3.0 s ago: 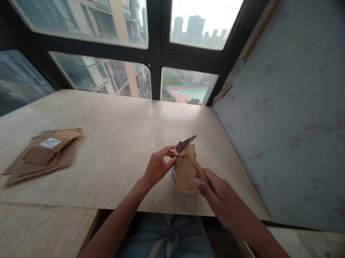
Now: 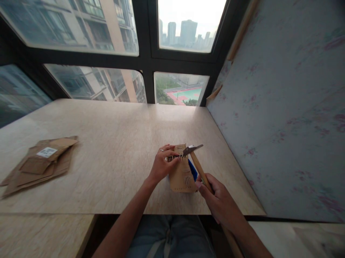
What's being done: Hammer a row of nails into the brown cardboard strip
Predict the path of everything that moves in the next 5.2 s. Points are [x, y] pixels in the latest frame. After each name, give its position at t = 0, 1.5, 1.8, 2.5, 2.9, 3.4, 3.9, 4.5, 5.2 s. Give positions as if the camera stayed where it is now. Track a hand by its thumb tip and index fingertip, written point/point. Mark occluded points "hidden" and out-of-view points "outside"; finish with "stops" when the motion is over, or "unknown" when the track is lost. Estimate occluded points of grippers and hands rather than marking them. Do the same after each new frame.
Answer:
wooden-handled hammer: [202, 176] [201, 173] [194, 175] [193, 175] [191, 175] [191, 174] [191, 173] [190, 174] [193, 174]
left hand: [178, 158]/[178, 156] [164, 163]/[157, 154] [168, 164]/[166, 162] [171, 165]/[168, 162] [172, 165]/[166, 156] [173, 166]/[168, 156] stops
right hand: [197, 182]/[197, 187] [196, 179]/[194, 186] [190, 181]/[188, 187] [189, 181]/[189, 190] [187, 181]/[187, 189] [189, 183]/[189, 190] [187, 180]/[187, 188] [187, 181]/[183, 183] [189, 183]/[189, 190]

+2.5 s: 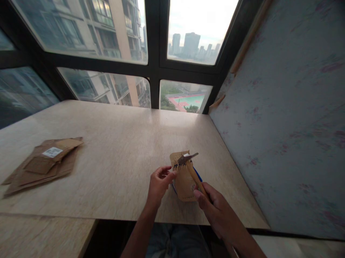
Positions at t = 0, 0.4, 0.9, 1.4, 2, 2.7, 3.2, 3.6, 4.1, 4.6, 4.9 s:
wooden-handled hammer: [198, 183] [196, 182] [196, 181] [196, 180] [194, 181] [198, 182] [195, 180] [198, 179] [203, 177] stops
right hand: [195, 189]/[194, 198] [193, 189]/[192, 196] [195, 190]/[194, 198] [193, 188]/[192, 195] [192, 188]/[188, 190] [194, 191]/[193, 198] [193, 188]/[193, 196] [196, 187]/[197, 197] [194, 183]/[197, 187] stops

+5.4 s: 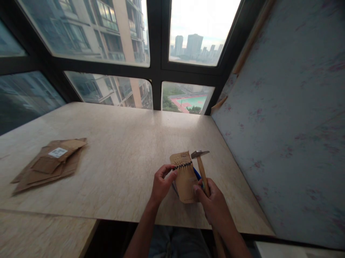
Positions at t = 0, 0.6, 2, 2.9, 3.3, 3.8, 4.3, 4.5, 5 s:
wooden-handled hammer: [204, 178] [213, 183] [230, 214] [215, 195] [217, 196] [216, 195] [221, 197] [219, 198] [216, 197]
left hand: [176, 171]/[175, 168] [177, 171]/[174, 165] [174, 179]/[168, 174] [183, 168]/[184, 162] [183, 168]/[184, 162] [183, 169]/[184, 162] [180, 173]/[176, 160] [188, 170]/[188, 161] [190, 169]/[191, 164]
right hand: [197, 185]/[198, 187] [204, 190]/[206, 192] [223, 226]/[219, 224] [200, 198]/[204, 200] [202, 197]/[206, 198] [202, 197]/[207, 197] [207, 197]/[211, 200] [203, 199]/[209, 200] [201, 200]/[207, 200]

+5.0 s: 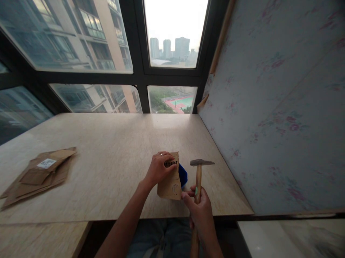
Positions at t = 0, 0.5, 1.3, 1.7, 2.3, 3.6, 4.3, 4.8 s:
wooden-handled hammer: [198, 186] [198, 186] [195, 186] [195, 186] [200, 186] [252, 200] [242, 190] [224, 184]
brown cardboard strip with nails: [170, 177] [169, 177] [169, 178] [170, 178] [169, 177] [214, 182] [216, 170] [215, 170]
left hand: [175, 165]/[176, 160] [177, 164]/[178, 164] [176, 166]/[177, 164] [176, 167]/[176, 162] [154, 185]/[154, 192] [212, 188]/[208, 195] [209, 179]/[208, 179] [203, 188]/[205, 186]
right hand: [184, 191]/[191, 191] [184, 190]/[191, 189] [181, 187]/[188, 188] [181, 187]/[187, 188] [187, 190]/[193, 191] [245, 207]/[242, 201] [244, 202]/[237, 191] [226, 196]/[223, 186]

